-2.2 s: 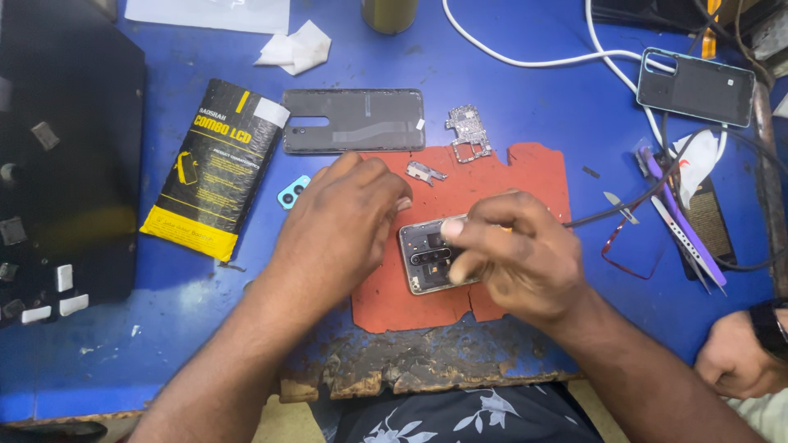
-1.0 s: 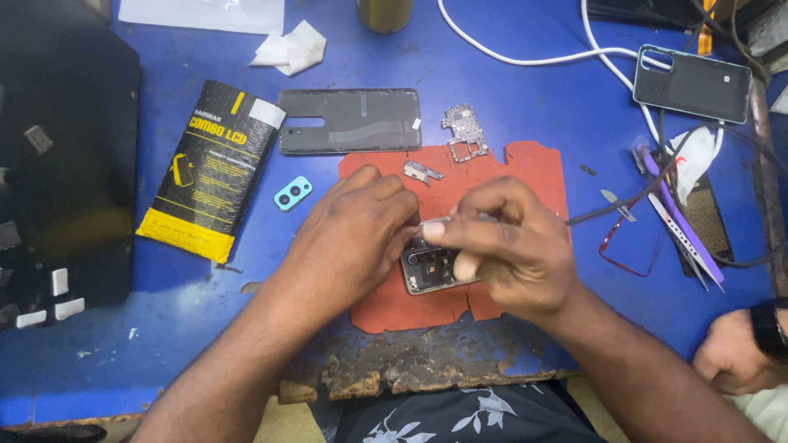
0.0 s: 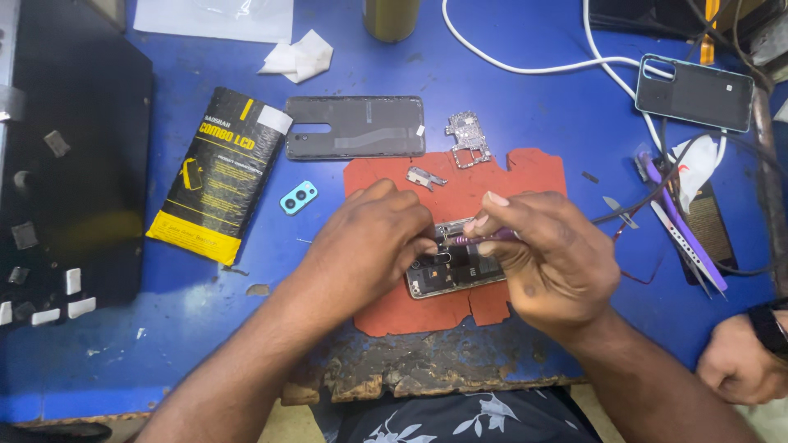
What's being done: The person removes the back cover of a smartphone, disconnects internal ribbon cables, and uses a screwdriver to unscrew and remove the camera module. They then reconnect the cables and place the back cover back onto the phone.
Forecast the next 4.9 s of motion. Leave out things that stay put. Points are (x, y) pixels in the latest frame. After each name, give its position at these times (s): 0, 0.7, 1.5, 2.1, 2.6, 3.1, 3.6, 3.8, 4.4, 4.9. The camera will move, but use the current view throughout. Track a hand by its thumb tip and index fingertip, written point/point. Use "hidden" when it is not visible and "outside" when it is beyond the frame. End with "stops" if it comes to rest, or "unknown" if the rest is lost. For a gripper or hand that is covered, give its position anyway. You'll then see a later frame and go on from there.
purple precision screwdriver: (446, 228) (466, 222) (447, 224) (448, 225) (449, 225) (466, 223) (442, 223) (441, 223) hidden hidden
left hand: (430, 250)/(420, 238) (392, 215)/(394, 210) (395, 224)/(400, 219) (401, 223)/(403, 217) (407, 224)/(401, 221) (428, 245)/(416, 233) (401, 229)/(397, 221) stops
right hand: (482, 236)/(491, 199) (490, 225)/(465, 178) (456, 229)/(427, 205) (467, 229)/(431, 209) (456, 232)/(441, 200) (483, 212)/(473, 180) (464, 213)/(442, 176) (463, 214)/(441, 176) (457, 225)/(407, 217) (449, 231)/(416, 226)

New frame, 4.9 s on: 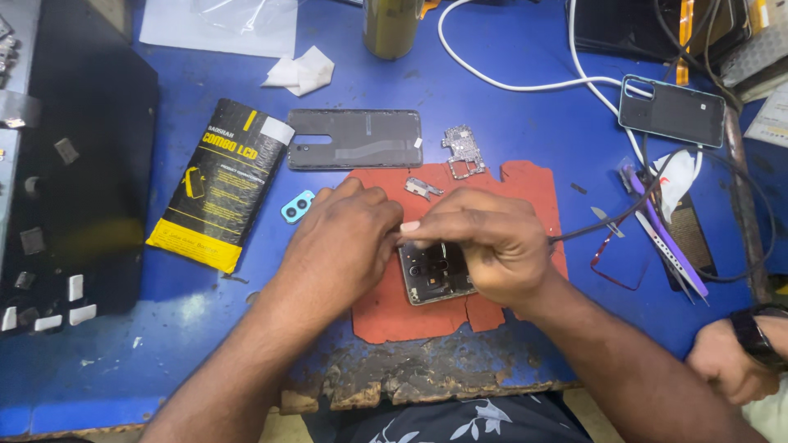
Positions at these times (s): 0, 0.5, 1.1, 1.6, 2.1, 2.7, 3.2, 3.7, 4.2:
left hand: (397, 239)/(392, 232) (393, 237)/(391, 232) (388, 233)/(390, 231) (407, 246)/(403, 239) (379, 236)/(386, 236) (384, 252)/(384, 243) (384, 244)/(389, 239) (385, 238)/(392, 233) (380, 236)/(388, 229)
right hand: (446, 239)/(417, 233) (431, 241)/(412, 211) (465, 236)/(419, 202) (451, 221)/(447, 188) (439, 223)/(416, 195) (407, 268)/(383, 246) (407, 256)/(383, 232) (419, 243)/(383, 220) (426, 235)/(387, 209)

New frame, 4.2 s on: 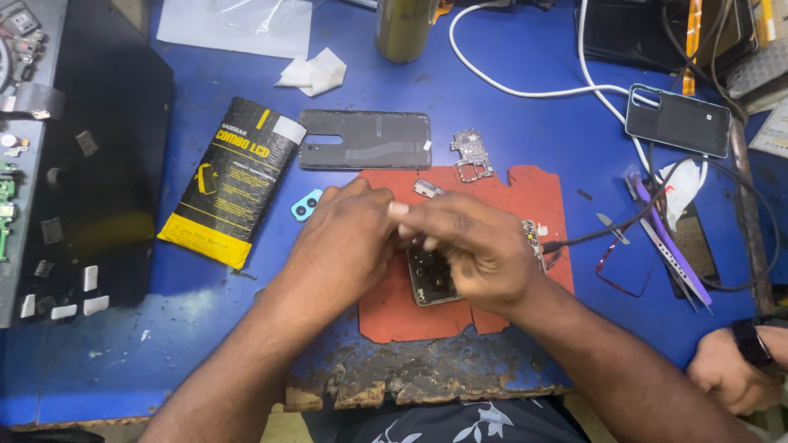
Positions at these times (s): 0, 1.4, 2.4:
purple precision screwdriver: hidden (472, 225) (449, 249)
left hand: (388, 237)/(397, 230) (426, 255)/(413, 243) (382, 218)/(393, 216)
right hand: (435, 237)/(398, 210) (473, 223)/(487, 192) (454, 243)/(448, 211)

